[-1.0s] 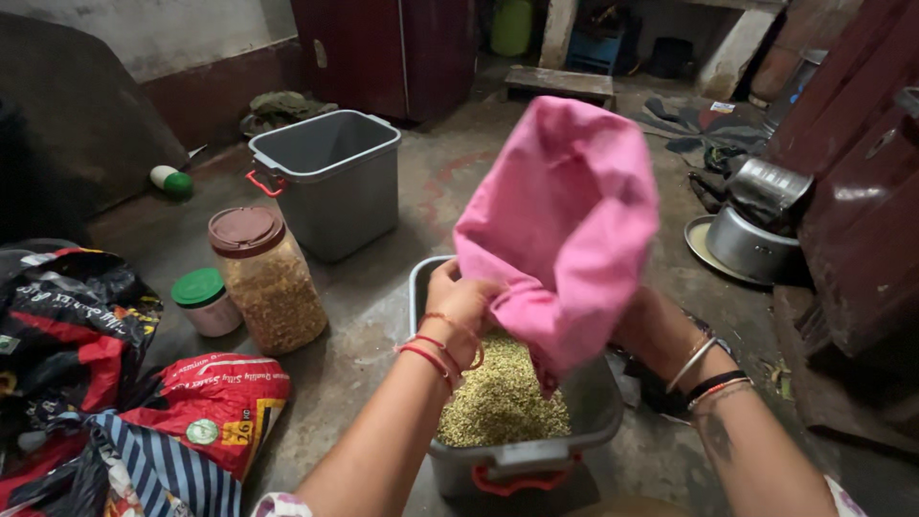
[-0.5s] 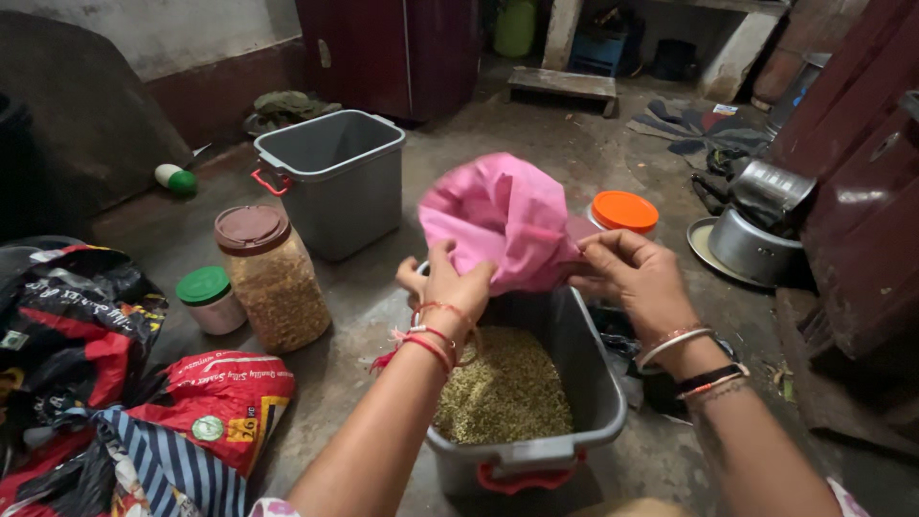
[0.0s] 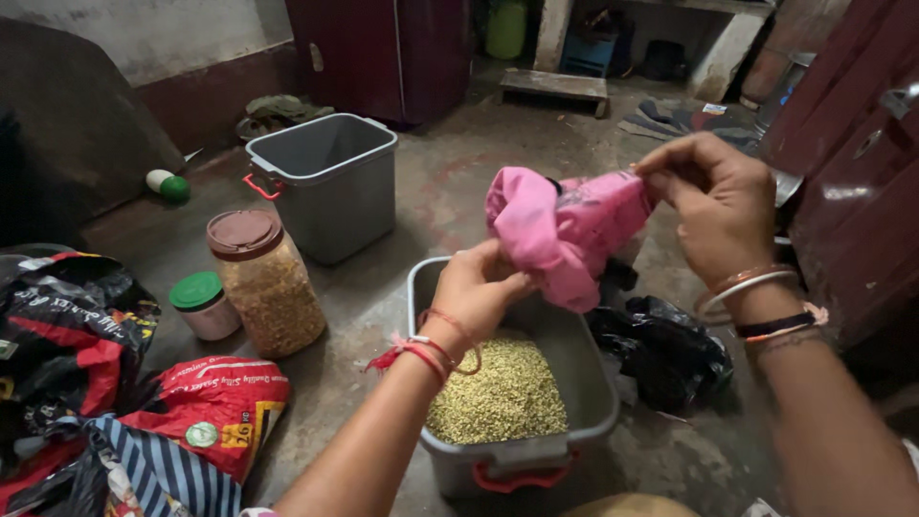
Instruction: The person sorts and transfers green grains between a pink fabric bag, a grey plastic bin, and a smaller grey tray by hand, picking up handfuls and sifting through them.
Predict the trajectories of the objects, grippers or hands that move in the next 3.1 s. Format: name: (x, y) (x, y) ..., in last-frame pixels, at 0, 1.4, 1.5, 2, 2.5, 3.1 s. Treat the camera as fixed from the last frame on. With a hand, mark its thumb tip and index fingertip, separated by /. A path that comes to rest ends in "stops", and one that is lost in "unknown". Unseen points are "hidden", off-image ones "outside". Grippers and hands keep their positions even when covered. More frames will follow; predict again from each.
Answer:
pink fabric bag: (563, 230) (674, 333) stops
grey plastic bin with green grains: (511, 373) (507, 363) (507, 362) (446, 349) (352, 350) (346, 346)
left hand: (531, 280)/(532, 264) (416, 334)/(413, 279) (414, 333)/(413, 282) (349, 319)/(344, 277) (257, 328)/(249, 281) (269, 354)/(250, 280)
right hand: (656, 174)/(648, 168) (560, 331)/(592, 326) (578, 331)/(591, 324) (523, 310)/(527, 304) (431, 307)/(439, 303) (431, 318)/(431, 271)

